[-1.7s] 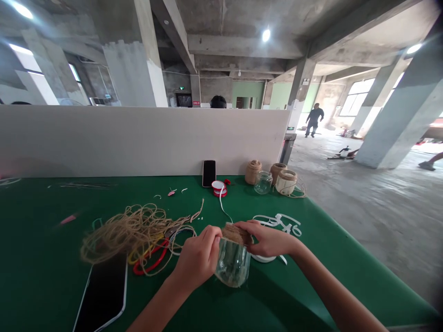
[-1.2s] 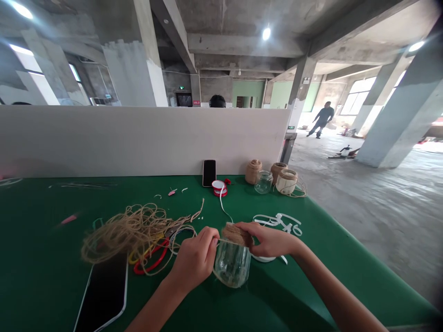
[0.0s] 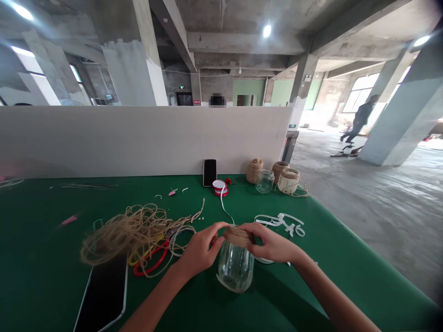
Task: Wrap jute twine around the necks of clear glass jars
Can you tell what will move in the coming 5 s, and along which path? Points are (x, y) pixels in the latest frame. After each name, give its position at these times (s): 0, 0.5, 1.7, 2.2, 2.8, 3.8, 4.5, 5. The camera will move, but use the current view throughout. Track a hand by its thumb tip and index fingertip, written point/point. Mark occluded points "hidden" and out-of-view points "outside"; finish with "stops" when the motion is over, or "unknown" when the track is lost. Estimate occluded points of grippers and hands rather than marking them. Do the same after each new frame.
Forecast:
glass jar with twine-wrapped neck: (236, 260) (241, 261) (249, 263) (250, 264) (257, 271) (245, 259) (248, 259) (253, 263)
left hand: (222, 238)/(229, 226) (231, 240)/(237, 229) (233, 240)/(236, 226) (239, 242)/(243, 228) (249, 260)/(254, 238) (240, 246)/(247, 225) (235, 241)/(241, 225) (246, 251)/(250, 232)
right hand: (252, 249)/(236, 234) (251, 246)/(246, 240) (259, 248)/(256, 245) (259, 250)/(258, 245) (259, 260)/(263, 253) (251, 247)/(253, 246) (259, 249)/(254, 241) (252, 250)/(250, 246)

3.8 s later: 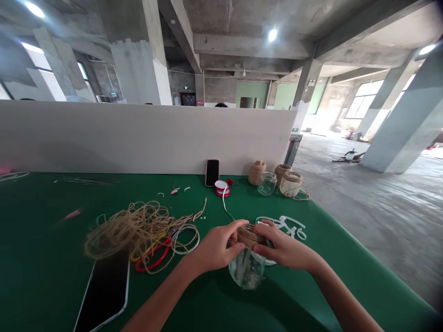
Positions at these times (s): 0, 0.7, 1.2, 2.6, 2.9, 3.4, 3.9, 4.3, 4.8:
glass jar with twine-wrapped neck: (248, 258) (251, 258) (255, 262) (253, 263) (257, 266) (260, 266) (266, 268) (266, 269) (262, 269)
left hand: (243, 245)/(250, 224) (238, 240)/(244, 225) (249, 251)/(253, 232) (247, 249)/(249, 233) (247, 254)/(251, 233) (244, 247)/(249, 228) (259, 258)/(259, 239) (245, 246)/(255, 232) (243, 246)/(254, 232)
right hand: (253, 246)/(256, 246) (262, 248)/(256, 241) (255, 250)/(253, 246) (250, 251)/(255, 245) (256, 254)/(259, 250) (263, 260)/(258, 249) (264, 257)/(263, 253) (269, 256)/(267, 250) (270, 259)/(267, 249)

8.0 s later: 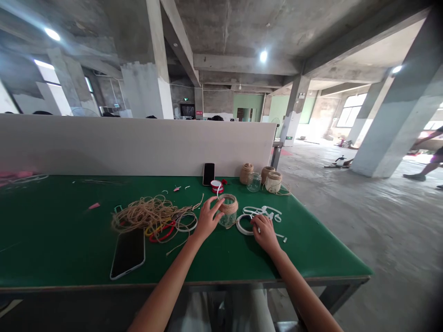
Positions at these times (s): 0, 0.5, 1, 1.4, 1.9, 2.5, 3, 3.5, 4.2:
thick white tape roll: (246, 224) (246, 224) (244, 229) (243, 228) (239, 237) (243, 234) (241, 237) (245, 235) (244, 232)
thin white tape roll: (186, 222) (186, 222) (186, 222) (186, 222) (186, 222) (186, 222) (186, 222) (186, 222) (196, 232)
left hand: (222, 212)/(225, 200) (216, 219)/(214, 208) (232, 240)/(235, 241) (235, 238)/(237, 227) (223, 230)/(224, 227) (235, 243)/(233, 225) (222, 236)/(228, 226) (212, 233)/(215, 223) (203, 244)/(209, 239)
right hand: (256, 225)/(251, 225) (251, 233)/(247, 232) (251, 233)/(247, 232) (245, 242)/(240, 239) (242, 252)/(238, 250) (237, 255)/(236, 253) (240, 254)/(235, 245) (244, 250)/(240, 249) (247, 240)/(243, 233)

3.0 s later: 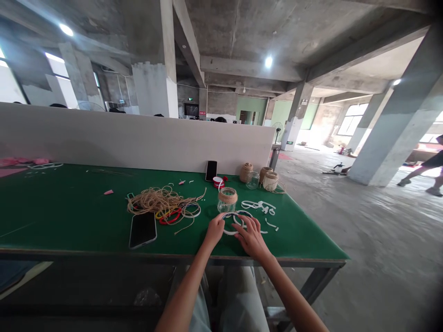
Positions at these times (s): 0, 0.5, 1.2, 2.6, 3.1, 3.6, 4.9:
thin white tape roll: (191, 210) (191, 210) (200, 219) (225, 239) (230, 244) (233, 242) (230, 238)
left hand: (223, 221)/(228, 213) (214, 218)/(217, 210) (206, 226)/(212, 223) (218, 238)/(221, 237) (214, 236)/(218, 237) (217, 230)/(220, 236) (225, 242)/(229, 240)
right hand: (237, 234)/(233, 227) (241, 231)/(238, 231) (244, 225)/(241, 219) (223, 247)/(218, 243) (221, 251)/(215, 244) (234, 245)/(235, 236) (236, 244)/(232, 251)

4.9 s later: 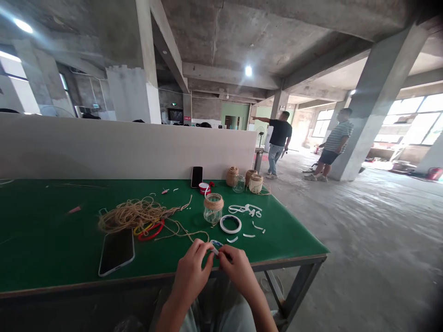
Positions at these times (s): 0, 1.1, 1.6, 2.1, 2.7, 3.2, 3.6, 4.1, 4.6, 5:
glass jar with twine-wrapped neck: (213, 208) (213, 208) (213, 208) (213, 208) (214, 208) (214, 209) (214, 210) (211, 222) (214, 232) (215, 234)
thin white tape roll: (217, 248) (214, 249) (224, 235) (214, 245) stops
left hand: (211, 253)/(214, 250) (209, 255)/(213, 256) (199, 234)/(201, 235) (205, 212)/(204, 208) (211, 213)/(210, 206) (209, 211)/(209, 205) (207, 208)/(205, 202) (203, 212)/(200, 206) (206, 221)/(204, 216) (208, 222)/(206, 215)
right hand: (222, 253)/(218, 263) (218, 250)/(218, 258) (220, 244)/(216, 247) (228, 213)/(226, 206) (223, 210)/(218, 198) (223, 209)/(215, 203) (219, 208)/(216, 204) (218, 216)/(217, 211) (218, 227)/(218, 219) (212, 223)/(217, 223)

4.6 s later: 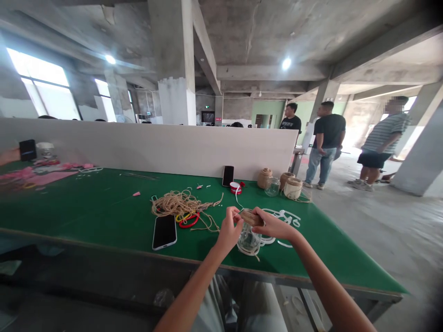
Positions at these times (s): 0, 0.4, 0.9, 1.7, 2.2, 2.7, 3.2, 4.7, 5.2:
left hand: (241, 220)/(240, 214) (244, 222)/(241, 214) (244, 221)/(242, 213) (236, 214)/(237, 216) (244, 222)/(245, 225) (245, 223)/(245, 227) stops

